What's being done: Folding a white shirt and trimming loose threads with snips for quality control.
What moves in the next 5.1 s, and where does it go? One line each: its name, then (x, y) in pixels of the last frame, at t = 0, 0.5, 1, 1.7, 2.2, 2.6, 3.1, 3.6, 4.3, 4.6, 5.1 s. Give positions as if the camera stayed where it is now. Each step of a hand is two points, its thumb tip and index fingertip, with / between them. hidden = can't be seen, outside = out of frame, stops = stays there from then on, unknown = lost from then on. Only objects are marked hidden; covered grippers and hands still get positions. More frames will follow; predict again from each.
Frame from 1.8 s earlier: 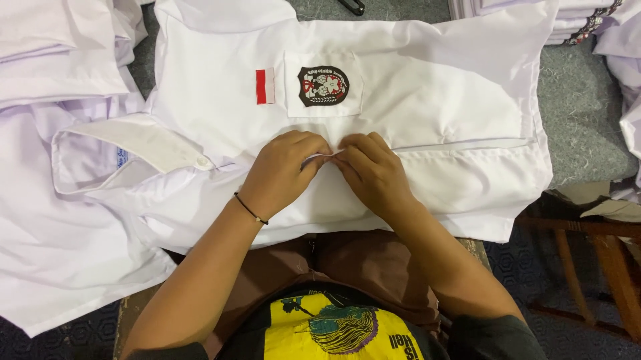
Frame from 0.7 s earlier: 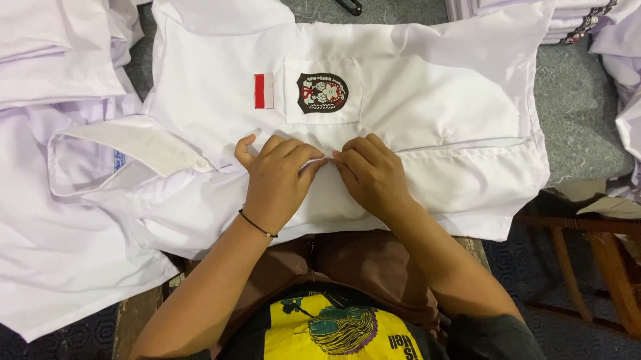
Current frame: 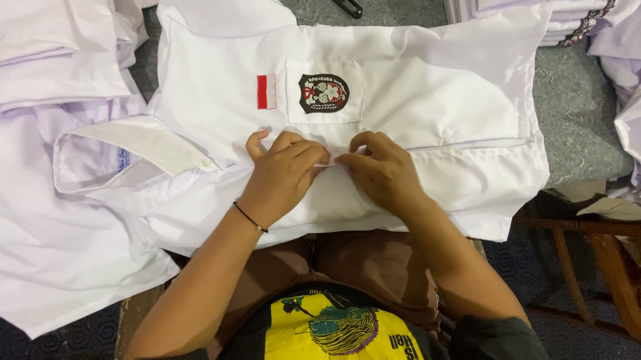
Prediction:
left hand: (321, 161)/(323, 162) (273, 174)/(278, 175) (320, 173)/(323, 171) (317, 175)/(322, 173) (315, 176)/(322, 170) (284, 171)/(291, 154) (257, 162)/(242, 128) (350, 157)/(367, 141) (381, 157)/(378, 150) (381, 153)/(378, 153) (396, 142)/(390, 145)
right hand: (350, 154)/(345, 162) (387, 159)/(387, 157) (340, 167)/(336, 160) (339, 165)/(337, 160) (341, 164)/(338, 160) (363, 163)/(349, 164) (399, 161)/(395, 155) (412, 159)/(408, 148) (403, 165)/(404, 159) (404, 166)/(405, 159) (406, 153)/(410, 150)

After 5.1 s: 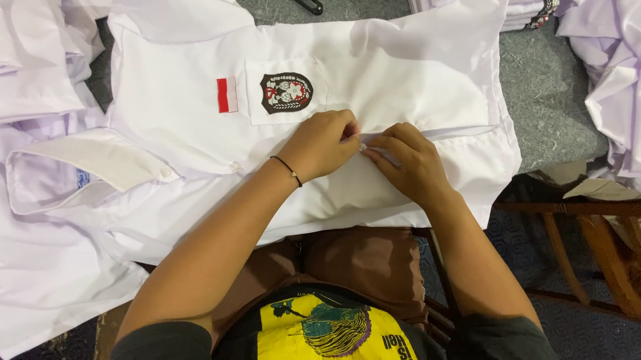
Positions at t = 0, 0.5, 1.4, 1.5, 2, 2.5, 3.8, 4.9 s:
left hand: (357, 137)/(352, 140) (354, 138)/(356, 143) (347, 147)/(356, 143) (348, 145)/(356, 138) (352, 145)/(351, 138) (347, 149)/(358, 149) (346, 162)/(350, 153) (309, 175)/(315, 137)
right hand: (368, 148)/(371, 144) (367, 147)/(370, 145) (366, 146)/(370, 147) (366, 145)/(370, 149) (368, 142)/(373, 155) (370, 144)/(370, 155) (369, 153)/(366, 157) (419, 144)/(420, 143)

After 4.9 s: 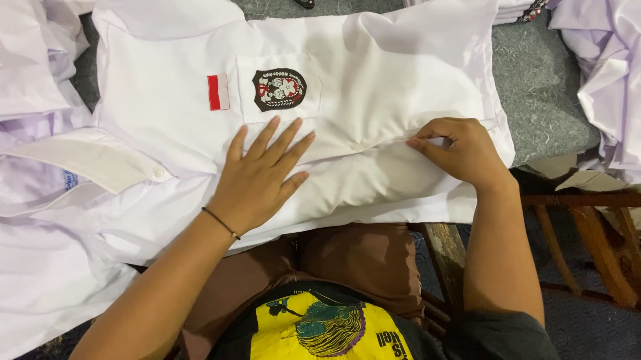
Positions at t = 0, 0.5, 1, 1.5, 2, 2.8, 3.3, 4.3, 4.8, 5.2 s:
left hand: (305, 173)/(311, 135) (302, 175)/(293, 133) (411, 132)/(413, 126) (402, 131)/(403, 136) (409, 128)/(405, 124) (420, 127)/(419, 127) stops
right hand: (415, 140)/(416, 139) (440, 133)/(441, 127) (424, 150)/(424, 139) (427, 147)/(429, 139) (424, 140)/(427, 133) (426, 135)/(431, 130) (426, 131)/(432, 127) (426, 131)/(432, 132) stops

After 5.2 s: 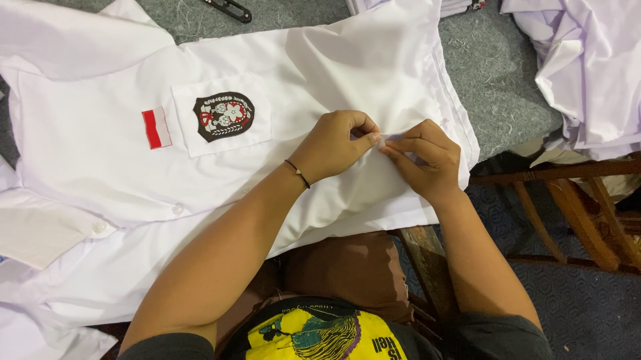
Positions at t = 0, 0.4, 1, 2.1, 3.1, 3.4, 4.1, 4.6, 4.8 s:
left hand: (376, 137)/(379, 141) (375, 137)/(378, 139) (377, 144)/(379, 142) (369, 142)/(367, 140) (373, 147)/(375, 144) (369, 144)/(376, 141) (371, 156)/(377, 135) (375, 161)/(369, 116) (375, 157)/(371, 119)
right hand: (383, 142)/(389, 145) (383, 141)/(389, 151) (381, 141)/(389, 127) (382, 138)/(386, 149) (391, 144)/(389, 149) (395, 150)/(390, 154) (438, 117)/(455, 123) (453, 101)/(465, 109) (450, 99)/(465, 105)

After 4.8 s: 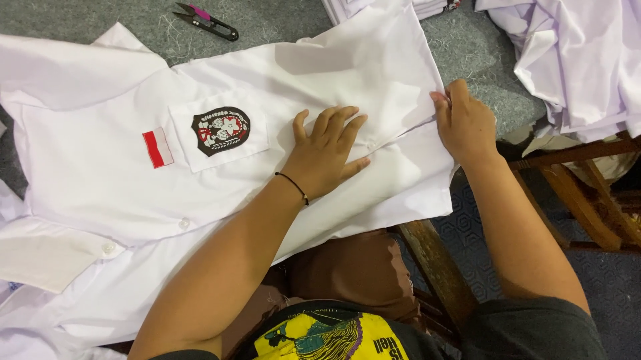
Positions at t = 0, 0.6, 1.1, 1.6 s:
left hand: (368, 158)/(360, 122) (367, 150)/(368, 142) (366, 147)/(366, 150) (362, 147)/(365, 151)
right hand: (434, 96)/(450, 101) (432, 98)/(440, 103) (451, 101)/(458, 113) (446, 117)/(463, 124)

